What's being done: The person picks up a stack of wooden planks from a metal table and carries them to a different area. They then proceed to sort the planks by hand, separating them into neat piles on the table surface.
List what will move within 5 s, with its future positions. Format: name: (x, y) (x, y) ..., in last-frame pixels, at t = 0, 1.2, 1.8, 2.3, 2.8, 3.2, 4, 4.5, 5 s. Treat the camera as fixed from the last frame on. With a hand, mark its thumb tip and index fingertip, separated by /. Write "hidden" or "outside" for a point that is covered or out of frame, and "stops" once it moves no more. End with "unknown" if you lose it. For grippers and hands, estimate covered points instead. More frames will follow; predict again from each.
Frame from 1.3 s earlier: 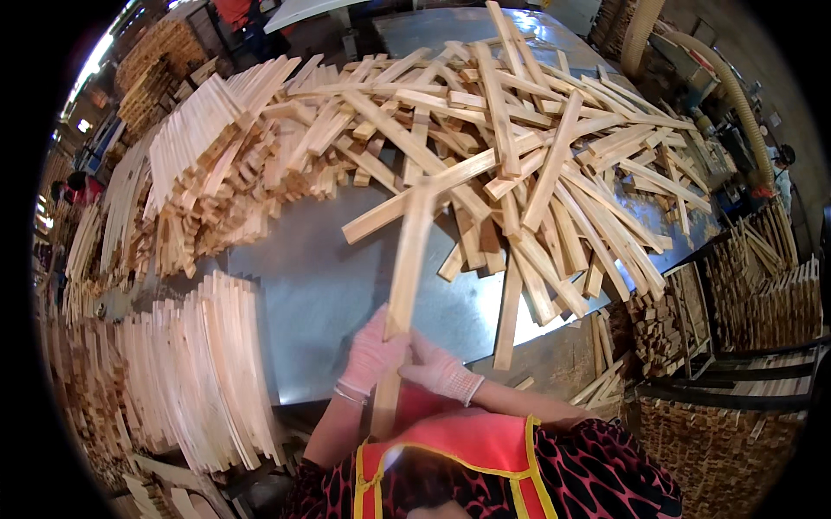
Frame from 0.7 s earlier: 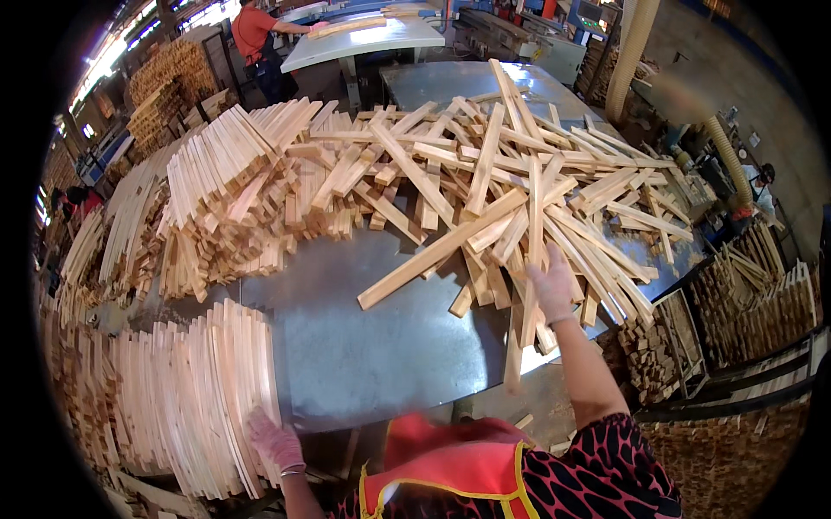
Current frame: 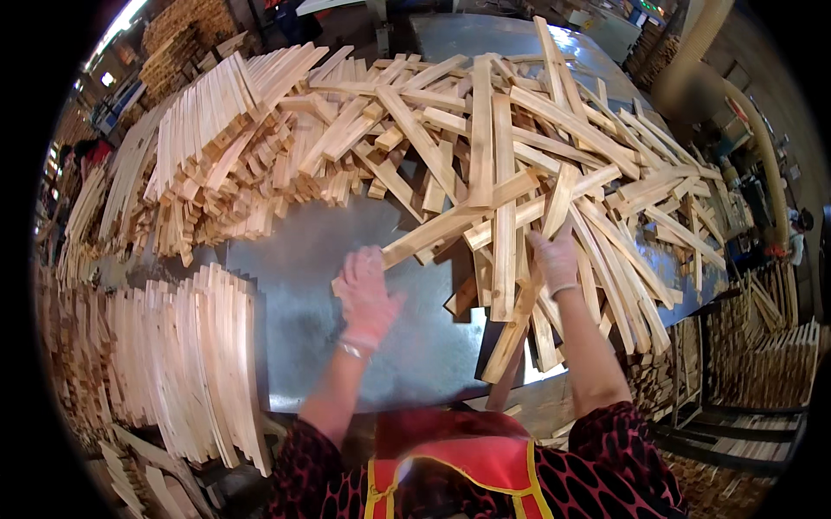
long wooden plank: (438, 230) (339, 346) (249, 388) (249, 388) (249, 388) (249, 388) hidden hidden hidden
light wooden plank: (482, 132) (482, 132) (464, 196) (383, 281) (285, 384) (262, 387) (262, 387) (262, 387) hidden
bunch of three wooden planks: hidden hidden hidden (468, 178) (494, 186) (423, 216) (350, 348) (329, 362) (265, 361)
left hand: (401, 296)/(376, 252) (350, 400)/(344, 377) (314, 396)/(282, 373) (369, 404)/(345, 368) (294, 399)/(273, 375) (337, 387)/(306, 354) (357, 388)/(357, 364) (343, 393)/(319, 369) (293, 394)/(261, 367)
right hand: (539, 234)/(564, 216) (361, 376)/(362, 352) (450, 222)/(474, 181) (414, 311)/(430, 273) (442, 285)/(467, 256) (413, 313)/(440, 272) (369, 413)/(377, 405) (347, 422)/(345, 408) (540, 214)/(544, 196)

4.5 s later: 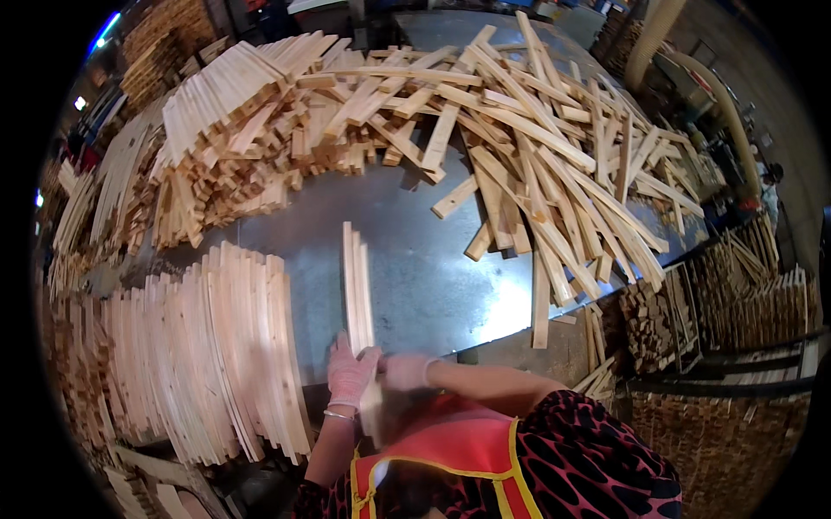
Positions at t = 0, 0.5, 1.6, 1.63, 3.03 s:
bunch of three wooden planks: (361, 318) (291, 327) (303, 350) stops
pair of wooden planks: hidden (567, 167) (395, 307) (389, 310) (337, 345)
flat wooden plank: hidden hidden (606, 239) (606, 239) (572, 264)
thick wooden plank: hidden hidden (585, 291) (585, 291) (571, 312)
left hand: (372, 355)/(345, 335) (318, 366)/(283, 339) (406, 335)/(397, 330) (405, 341)/(391, 338) (533, 346)/(518, 321)
right hand: (380, 384)/(375, 371) (547, 164)/(547, 152) (419, 376)/(423, 350) (412, 387)/(418, 357) (607, 257)/(616, 228)

